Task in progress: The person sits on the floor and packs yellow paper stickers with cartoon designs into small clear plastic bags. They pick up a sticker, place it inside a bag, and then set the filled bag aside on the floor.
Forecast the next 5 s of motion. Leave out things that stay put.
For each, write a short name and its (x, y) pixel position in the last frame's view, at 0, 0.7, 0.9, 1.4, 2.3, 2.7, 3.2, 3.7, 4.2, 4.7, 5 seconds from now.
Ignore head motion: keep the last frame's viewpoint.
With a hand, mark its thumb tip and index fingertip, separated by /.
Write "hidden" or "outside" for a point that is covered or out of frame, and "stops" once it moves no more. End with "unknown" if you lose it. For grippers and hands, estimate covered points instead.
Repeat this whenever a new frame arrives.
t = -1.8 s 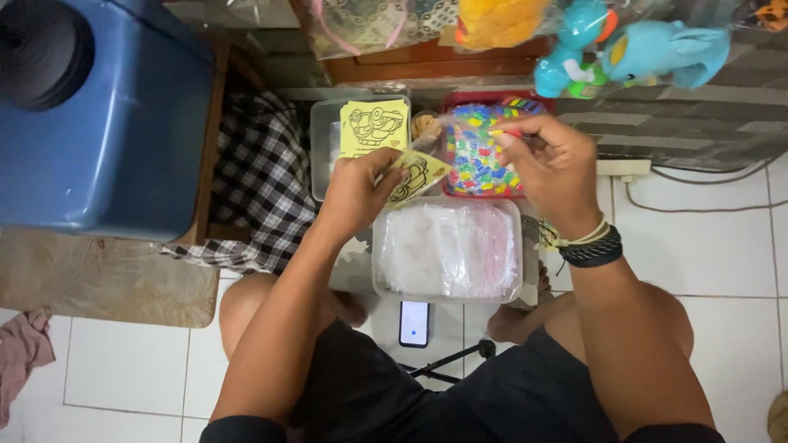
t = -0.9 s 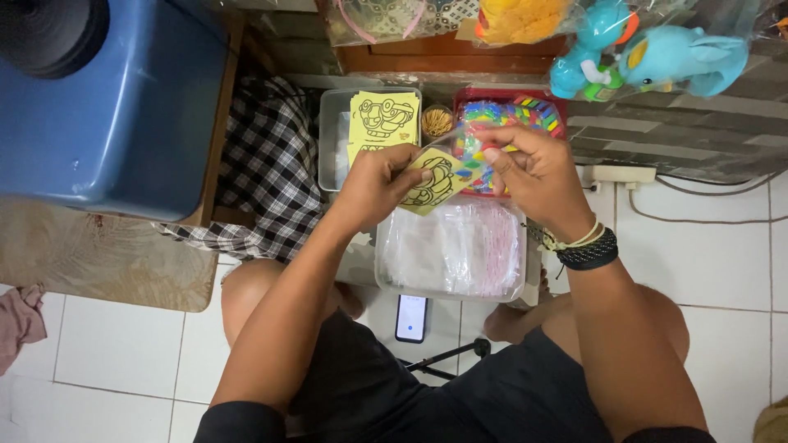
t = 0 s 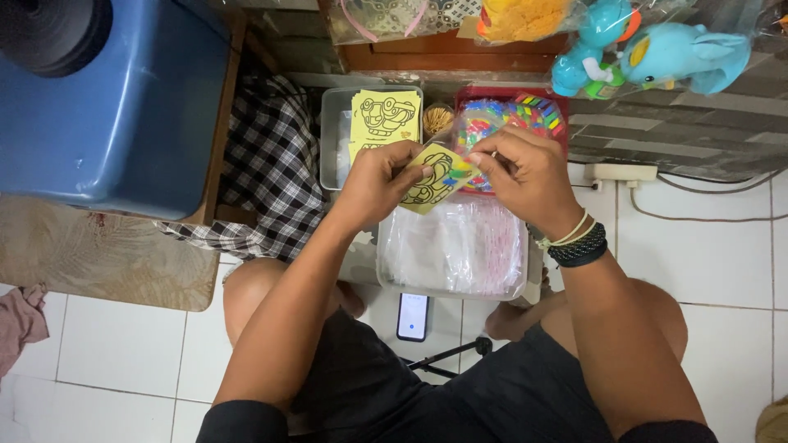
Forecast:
clear bag with yellow car sticker: (438, 169) (441, 169) (443, 168) (397, 114) (381, 109) (383, 109) (388, 107) (427, 153) (442, 169) (441, 173) (438, 174)
strip of colored paint packets: (462, 169) (458, 176) (457, 177) (413, 128) (388, 125) (388, 124) (394, 126) (434, 166) (442, 184) (450, 187) (446, 189)
wooden toothpick: hidden hidden hidden hidden hidden hidden (470, 108) (507, 114) (484, 143) (459, 163) hidden
left hand: (423, 172)/(430, 163) (426, 173)/(432, 164) (427, 171)/(433, 159) (385, 121)/(383, 118) (363, 119)/(363, 106) (363, 118)/(366, 108) (367, 117)/(368, 108) (414, 157)/(412, 145) (428, 172)/(431, 159) (426, 177)/(429, 165) (426, 177)/(429, 166)
right hand: (474, 152)/(469, 152) (469, 153)/(475, 165) (480, 146)/(473, 152) (498, 120)/(492, 112) (437, 117)/(442, 107) (460, 114)/(457, 102) (483, 96)/(485, 99) (540, 111)/(541, 110) (498, 128)/(499, 134) (471, 153)/(473, 152) (461, 162)/(461, 158)

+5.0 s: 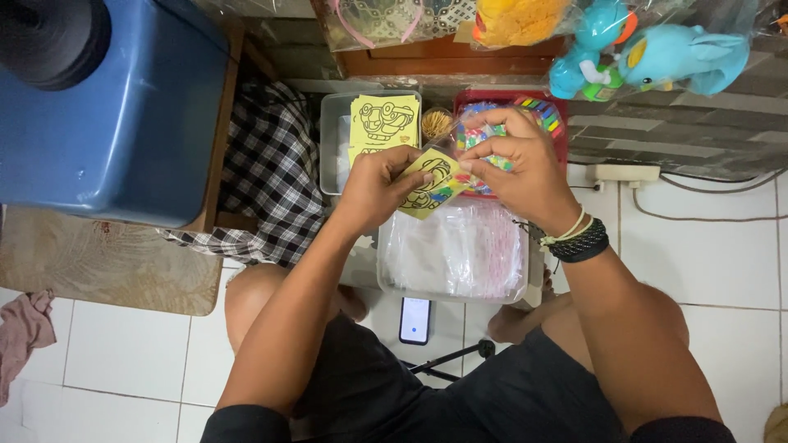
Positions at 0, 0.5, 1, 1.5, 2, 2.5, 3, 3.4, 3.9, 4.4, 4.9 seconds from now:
left hand: (426, 180)/(429, 169) (426, 171)/(427, 163) (438, 170)/(440, 162) (425, 158)/(430, 155) (418, 147)/(420, 133) (422, 162)/(393, 91) (427, 164)/(432, 141) (422, 160)/(424, 135) (415, 159)/(416, 145) (413, 167)/(418, 155) (412, 157)/(410, 147)
right hand: (460, 165)/(460, 161) (467, 157)/(467, 152) (461, 161)/(461, 149) (465, 158)/(463, 156) (465, 150)/(462, 154) (479, 144)/(469, 145) (477, 136)/(482, 115) (459, 157)/(459, 140) (461, 156)/(459, 150) (463, 152)/(462, 148) (469, 150)/(476, 141)

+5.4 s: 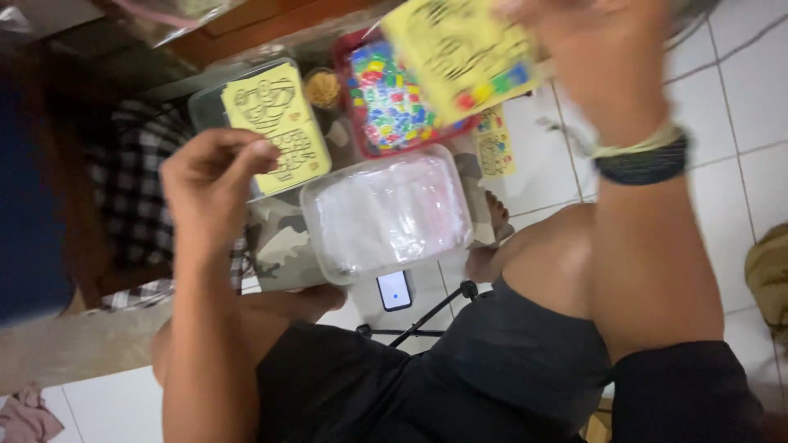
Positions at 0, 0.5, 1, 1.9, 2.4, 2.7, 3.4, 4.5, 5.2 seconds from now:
clear bag with yellow car sticker: (465, 52) (537, 160) (519, 147) (524, 144) (511, 119) (511, 110) stops
strip of colored paint packets: (492, 87) (543, 178) (525, 160) (514, 125) stops
left hand: (264, 147)/(261, 142) (233, 160)/(236, 152) (207, 166)/(204, 161) (209, 163)/(202, 161) (208, 169)/(202, 164) (195, 176)/(189, 171) (197, 178)/(187, 177) (199, 183)/(193, 179) (206, 172)/(196, 176)
right hand: (515, 6)/(533, 6) (559, 148)/(559, 147) (534, 137)/(536, 133) (482, 162)/(489, 132) (502, 145)/(505, 125) (502, 133)/(505, 115) (522, 87)/(518, 63) (486, 154)/(484, 125) (493, 152)/(499, 131)

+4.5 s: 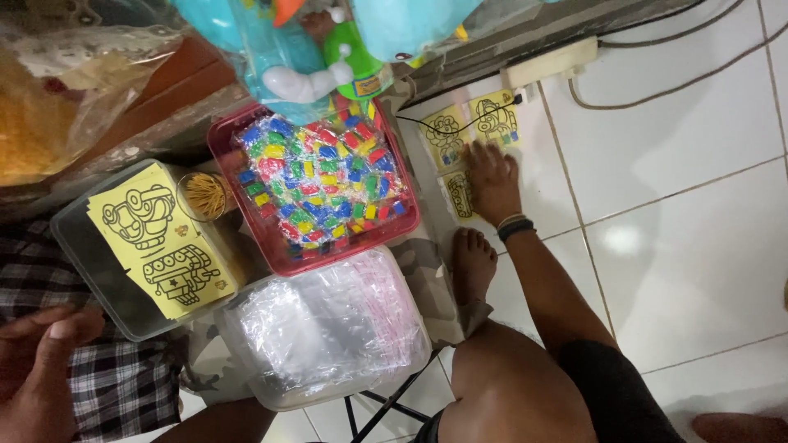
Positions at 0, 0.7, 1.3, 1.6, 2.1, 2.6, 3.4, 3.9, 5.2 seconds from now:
clear bag with yellow car sticker: (495, 119) (495, 123) (505, 132) stops
small clear plastic bag: hidden hidden hidden hidden hidden (382, 276) (291, 357) (252, 347) outside
yellow tank sticker: (185, 274) (185, 274) (185, 274) (185, 274) (185, 274) (185, 274) (185, 274) (185, 274) (166, 277)
left hand: (67, 325)/(61, 318) (66, 318)/(61, 318) (55, 327)/(45, 321) (83, 349)/(81, 328) (167, 355)/(163, 335) (112, 370)/(100, 356) (280, 386)/(267, 325) (224, 376)/(236, 327) outside
right hand: (474, 178)/(467, 145) (483, 174)/(489, 148) (467, 203)/(467, 182) (490, 198)/(488, 186) (407, 220)/(388, 197) (369, 291)/(359, 254) (287, 339)/(286, 341) (253, 313)/(245, 298) (215, 238)/(199, 227)

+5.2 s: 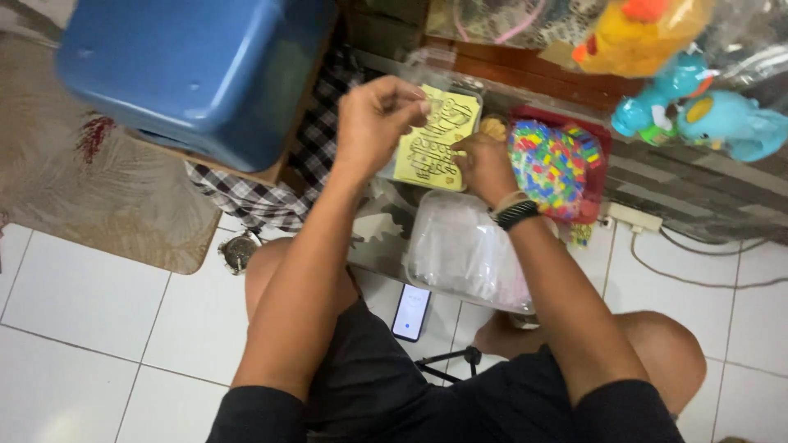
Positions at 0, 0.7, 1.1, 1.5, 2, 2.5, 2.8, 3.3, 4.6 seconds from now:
small clear plastic bag: (426, 92) (415, 98) (466, 120) (510, 199) (509, 202) (504, 198) (512, 193) (505, 199) (493, 153)
yellow tank sticker: (431, 161) (435, 162) (594, 111) (624, 126) (611, 132) (570, 160) (541, 184) (512, 207) (493, 164)
left hand: (425, 109)/(422, 104) (415, 107)/(413, 102) (461, 138)/(458, 133) (520, 202)/(521, 196) (520, 196)/(525, 185) (514, 201)/(508, 195) (514, 202)/(507, 199) (513, 198)/(517, 181) (477, 160)/(472, 147)
right hand: (458, 162)/(455, 150) (464, 157)/(468, 146) (587, 151)/(684, 79) (588, 164)/(687, 101) (592, 169)/(655, 102) (583, 161)/(604, 126) (565, 173)/(561, 164) (526, 197)/(527, 185) (575, 173)/(570, 168)

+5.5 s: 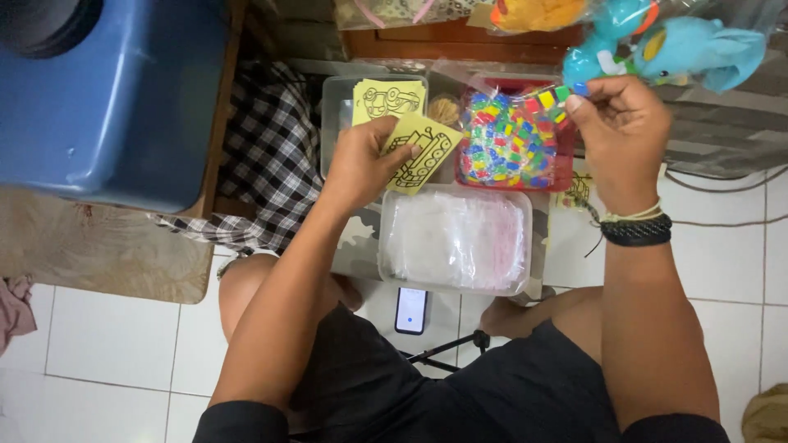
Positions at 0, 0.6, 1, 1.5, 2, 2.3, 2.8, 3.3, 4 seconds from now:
small clear plastic bag: (428, 141) (460, 160) (458, 161) (457, 166) (453, 165) (443, 170) (449, 170) (386, 93) (365, 87)
yellow tank sticker: (419, 153) (447, 169) (444, 170) (450, 174) (444, 173) (437, 177) (441, 179) (381, 105) (361, 98)
strip of colored paint packets: (552, 98) (512, 143) (493, 151) (471, 169) (463, 175) (454, 176) (454, 185) (396, 103) (370, 106)
left hand: (410, 152)/(400, 150) (441, 173)/(438, 160) (440, 176)/(441, 157) (447, 178)/(447, 163) (445, 175)/(443, 160) (439, 178)/(439, 161) (436, 182)/(442, 167) (370, 110)/(365, 100) (355, 109)/(350, 90)
right hand: (573, 106)/(585, 93) (535, 137)/(545, 127) (512, 145)/(518, 132) (497, 149)/(492, 143) (473, 155)/(490, 155) (467, 164)/(472, 156) (474, 157)/(488, 160) (496, 126)/(493, 116) (452, 104)/(458, 106)

